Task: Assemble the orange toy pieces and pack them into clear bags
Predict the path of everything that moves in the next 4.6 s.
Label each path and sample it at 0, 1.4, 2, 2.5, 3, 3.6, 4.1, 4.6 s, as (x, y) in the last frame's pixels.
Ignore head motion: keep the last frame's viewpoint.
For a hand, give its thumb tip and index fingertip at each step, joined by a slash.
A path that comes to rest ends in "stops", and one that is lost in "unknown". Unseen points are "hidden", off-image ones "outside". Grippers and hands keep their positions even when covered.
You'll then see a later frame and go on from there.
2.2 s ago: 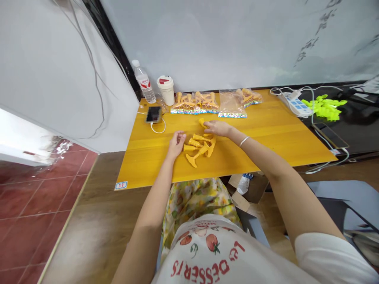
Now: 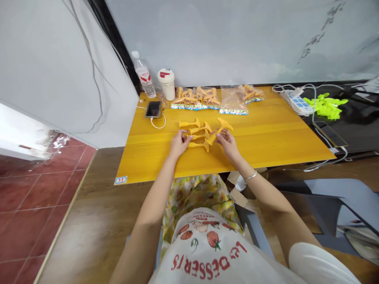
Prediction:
orange T-handle corkscrew: hidden (201, 134) (201, 134) (201, 134) (200, 130) (202, 129) (204, 126) hidden
orange T-handle corkscrew: (204, 128) (204, 128) (204, 128) (201, 122) (202, 118) stops
orange corkscrew cap: hidden (191, 137) (191, 137) (191, 137) (191, 137) (191, 132) (190, 126) (194, 127)
orange corkscrew cap: (194, 130) (194, 130) (194, 130) (191, 123) (191, 119) stops
right hand: (217, 133)/(217, 131) (205, 128)/(207, 122) (194, 144)/(198, 133) (202, 124)/(203, 119) (200, 123)/(200, 120) (204, 126)/(203, 121) (206, 125)/(204, 120) (195, 133)/(198, 125)

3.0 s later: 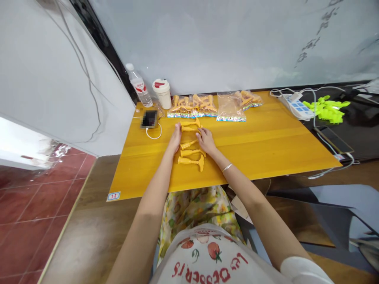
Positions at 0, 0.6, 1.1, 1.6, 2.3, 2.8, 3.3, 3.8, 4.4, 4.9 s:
orange T-handle corkscrew: (198, 163) (198, 163) (198, 163) (198, 163) (198, 163) (198, 163) (198, 163) (206, 154) (202, 162) (199, 165)
orange T-handle corkscrew: (195, 141) (197, 140) (198, 138) hidden hidden (204, 137) stops
orange T-handle corkscrew: (195, 129) (195, 129) (195, 129) (195, 129) (198, 128) (200, 128) (204, 128) stops
orange corkscrew cap: (184, 160) (184, 160) (184, 160) (184, 160) (184, 160) (184, 160) (184, 160) (193, 155) (187, 163) (183, 166)
orange corkscrew cap: (185, 146) (185, 144) (184, 138) (189, 137) (191, 137) stops
orange corkscrew cap: (185, 129) (185, 129) (185, 129) (185, 129) (190, 129) (194, 129) stops
right hand: (196, 132)/(197, 128) (200, 135)/(200, 129) (202, 134)/(200, 128) (191, 142)/(194, 133) (193, 129)/(191, 123) (202, 127)/(202, 122) (218, 145)/(219, 135) (212, 158)/(211, 152) (203, 162)/(203, 153) (206, 169)/(201, 171)

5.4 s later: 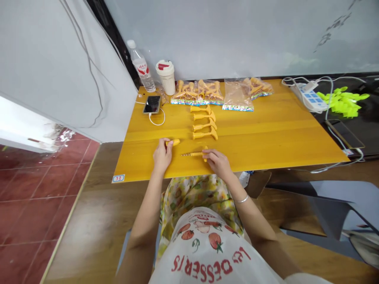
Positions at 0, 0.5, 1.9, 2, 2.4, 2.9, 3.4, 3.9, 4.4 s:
orange T-handle corkscrew: (210, 133) (210, 133) (201, 139) (201, 139) (205, 137) (204, 143) stops
orange T-handle corkscrew: (209, 124) (209, 124) (209, 124) (209, 124) (209, 124) (209, 124) (206, 122) (195, 128) (201, 123)
orange corkscrew cap: (174, 143) (178, 146) (177, 153) stops
orange corkscrew cap: (197, 135) (197, 135) (182, 143) (180, 141) (171, 135) (177, 140) stops
orange corkscrew cap: (197, 127) (197, 127) (197, 127) (197, 127) (197, 127) (197, 127) (195, 123) (177, 132) (167, 129)
left hand: (170, 142)/(169, 141) (178, 146)/(176, 143) (184, 144)/(182, 139) (181, 141)/(180, 140) (167, 130)/(167, 136) (176, 135)/(175, 137) (170, 131)/(171, 134) (178, 134)/(179, 130) (162, 124)/(165, 130)
right hand: (208, 157)/(203, 159) (205, 160)/(199, 158) (201, 140)/(199, 133) (201, 142)/(200, 135) (209, 137)/(209, 136) (208, 140)/(208, 134) (206, 125)/(204, 124) (196, 125)/(196, 118) (207, 125)/(206, 123)

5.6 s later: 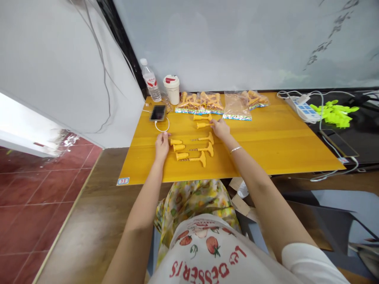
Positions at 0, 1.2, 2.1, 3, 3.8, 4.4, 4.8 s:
orange T-handle corkscrew: (208, 125) (203, 132) hidden (208, 125) stops
orange T-handle corkscrew: (207, 118) (207, 118) (207, 118) (205, 117) (203, 136) (200, 141) (202, 128)
orange corkscrew cap: (200, 125) (183, 133) (176, 133) (176, 137) stops
orange corkscrew cap: (198, 118) (198, 118) (198, 118) (197, 117) (187, 135) (182, 139) (167, 130)
left hand: (165, 132)/(169, 136) (184, 133)/(183, 130) (173, 132)/(173, 134) (165, 128)/(171, 133) (185, 140)/(183, 131) (177, 124)/(177, 139) (164, 117)/(167, 131)
right hand: (212, 126)/(211, 123) (200, 132)/(202, 122) unknown

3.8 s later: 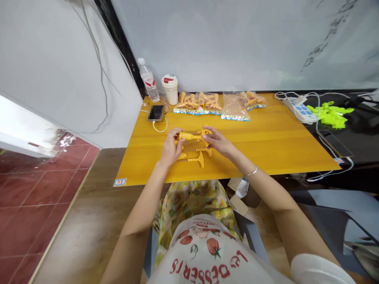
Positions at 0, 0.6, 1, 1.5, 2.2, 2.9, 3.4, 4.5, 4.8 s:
orange T-handle corkscrew: (197, 159) (197, 159) (197, 159) (197, 159) (197, 159) (197, 159) (197, 159) (203, 151) (205, 150)
orange T-handle corkscrew: (201, 136) (199, 141) (201, 129) (205, 118) hidden hidden (210, 119) stops
orange corkscrew cap: (182, 156) (182, 156) (182, 156) (182, 156) (182, 156) hidden hidden (180, 144) (178, 144)
orange corkscrew cap: (185, 136) (180, 139) (165, 130) (175, 131) (175, 131) (174, 130) (173, 125) stops
left hand: (183, 140)/(181, 131) (176, 124)/(175, 139) (162, 117)/(165, 131) (173, 128)/(171, 131) (180, 136)/(175, 126) (186, 145)/(177, 132) (186, 140)/(178, 128) (179, 136)/(178, 128) (176, 135)/(174, 126)
right hand: (201, 137)/(199, 131) (201, 145)/(198, 149) (209, 131)/(204, 134) (208, 115)/(208, 114) (192, 125)/(196, 118) (194, 128)/(198, 122) (193, 132)/(196, 121) (204, 151)/(204, 141) (210, 150)/(214, 138)

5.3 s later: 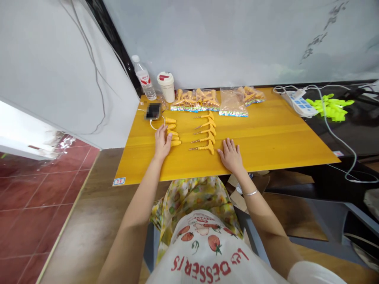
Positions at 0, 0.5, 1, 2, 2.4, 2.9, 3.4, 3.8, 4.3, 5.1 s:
orange T-handle corkscrew: (207, 148) (206, 148) (206, 151) (202, 151) (202, 154) (202, 154) (202, 155) (201, 154) (200, 153) (199, 156)
orange corkscrew cap: (176, 143) (175, 144) (174, 148) (186, 152) (185, 153) (185, 154) (186, 155) (185, 154) (185, 155) (186, 158)
left hand: (171, 135)/(168, 127) (174, 149)/(172, 141) (173, 151)/(172, 147) (184, 157)/(183, 151) (184, 157)/(183, 152) (184, 158)/(182, 153) (186, 159)/(183, 155) (185, 158)/(182, 155) (184, 158)/(183, 154) (170, 145)/(173, 139)
right hand: (219, 150)/(223, 142) (210, 152)/(210, 145) (208, 152)/(208, 148) (204, 152)/(203, 149) (201, 164)/(201, 147) (208, 145)/(201, 157) (204, 150)/(210, 162) (206, 155)/(202, 150) (204, 153)/(203, 154) (215, 141)/(207, 139)

